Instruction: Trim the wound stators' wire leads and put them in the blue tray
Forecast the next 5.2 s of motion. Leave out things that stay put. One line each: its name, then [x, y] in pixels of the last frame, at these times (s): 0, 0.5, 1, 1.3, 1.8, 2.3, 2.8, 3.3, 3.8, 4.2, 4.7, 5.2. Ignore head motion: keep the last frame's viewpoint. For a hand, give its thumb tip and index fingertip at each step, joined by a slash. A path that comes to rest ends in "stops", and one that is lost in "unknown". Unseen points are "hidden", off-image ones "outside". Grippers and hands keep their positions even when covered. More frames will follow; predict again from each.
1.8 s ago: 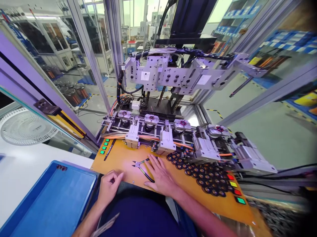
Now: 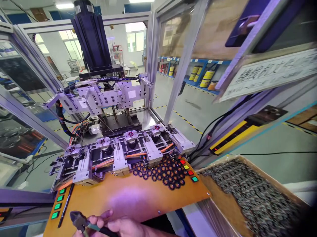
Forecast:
black-handled wire cutters: [92, 228] [92, 223] [87, 156] [74, 141] [75, 143] [74, 143] [74, 143] [98, 131] [105, 135] [107, 135] [130, 124] [137, 127]
right hand: [106, 227]/[97, 229] [99, 220]/[92, 228] [77, 158]/[82, 161] [68, 141]/[70, 148] [67, 145]/[72, 152] [66, 145]/[73, 150] [67, 145]/[73, 151] [93, 121]/[99, 138] [103, 135]/[106, 138] [103, 138]/[106, 140] [129, 127]/[130, 129] [135, 129]/[139, 131]

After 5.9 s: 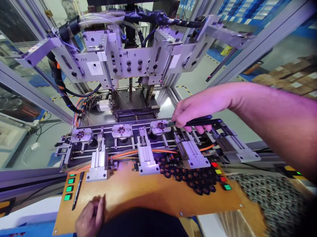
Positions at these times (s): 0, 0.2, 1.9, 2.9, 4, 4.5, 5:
black-handled wire cutters: [182, 122] [182, 123] [218, 128] [144, 196] stops
copper-wound stator: [81, 134] [81, 134] [81, 134] [79, 134] outside outside outside
copper-wound stator: [121, 130] [121, 130] [121, 130] [121, 130] [117, 130] [105, 146] [120, 226]
left hand: [103, 200]/[100, 204] [102, 200]/[100, 204] [102, 199]/[100, 203] [80, 145]/[81, 136] unknown
right hand: [177, 125]/[189, 131] [176, 125]/[188, 131] [243, 148]/[221, 136] [154, 210]/[150, 205] [118, 138]/[118, 134] [108, 154]/[112, 153] [125, 236]/outside

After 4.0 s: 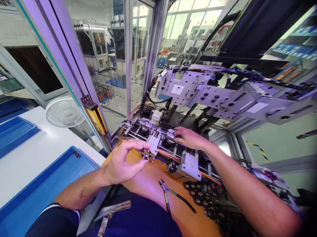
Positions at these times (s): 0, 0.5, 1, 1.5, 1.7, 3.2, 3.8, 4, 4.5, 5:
copper-wound stator: [146, 154] [145, 153] [147, 162] [136, 168] [137, 166] hidden [139, 166] stops
copper-wound stator: [173, 134] [172, 135] [165, 183] [150, 180] [146, 172] stops
copper-wound stator: [215, 152] [215, 152] [215, 152] [215, 152] [215, 152] hidden [131, 175] [134, 171] stops
copper-wound stator: [270, 175] [270, 175] [270, 175] [270, 175] [270, 175] [240, 187] [142, 179] stops
black unwound stator core: hidden hidden hidden hidden hidden hidden hidden hidden outside [191, 222]
left hand: [144, 161]/[142, 149] [144, 160]/[140, 143] [145, 167]/[141, 149] [139, 170]/[137, 160] [138, 168]/[140, 161] [224, 153]/[221, 149] [133, 178]/[134, 178] [130, 178]/[130, 175] [132, 181]/[132, 172] [181, 222]/[188, 204]
right hand: [172, 139]/[172, 137] [175, 139]/[174, 141] [169, 188]/[163, 186] [150, 183]/[149, 184] [141, 174]/[142, 170] [240, 192]/[234, 190] [158, 196]/[156, 189] [208, 230]/[206, 218] [222, 234]/[224, 232] [194, 230]/[193, 227]

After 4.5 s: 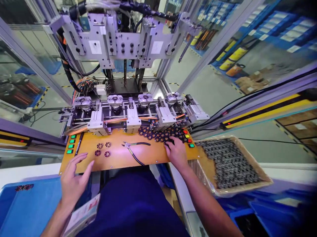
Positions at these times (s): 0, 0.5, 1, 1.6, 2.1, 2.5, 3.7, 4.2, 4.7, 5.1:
black unwound stator core: [171, 141] [130, 158] [105, 143] [80, 99] [82, 100] stops
black unwound stator core: hidden hidden hidden hidden hidden hidden [162, 147] [141, 143] [101, 135] [87, 135]
left hand: [93, 164]/[87, 157] [125, 164]/[129, 147] [105, 159]/[100, 145] [95, 156]/[90, 151] [95, 156]/[90, 150] [96, 155]/[90, 150] [109, 154]/[110, 147] [120, 150]/[120, 138] [101, 138]/[101, 125] [92, 144]/[83, 130]
right hand: [165, 144]/[166, 143] [138, 160]/[132, 160] [110, 144]/[107, 146] [79, 101]/[81, 99] [82, 102]/[85, 102] [91, 103]/[85, 105] [164, 151]/[160, 149] unknown

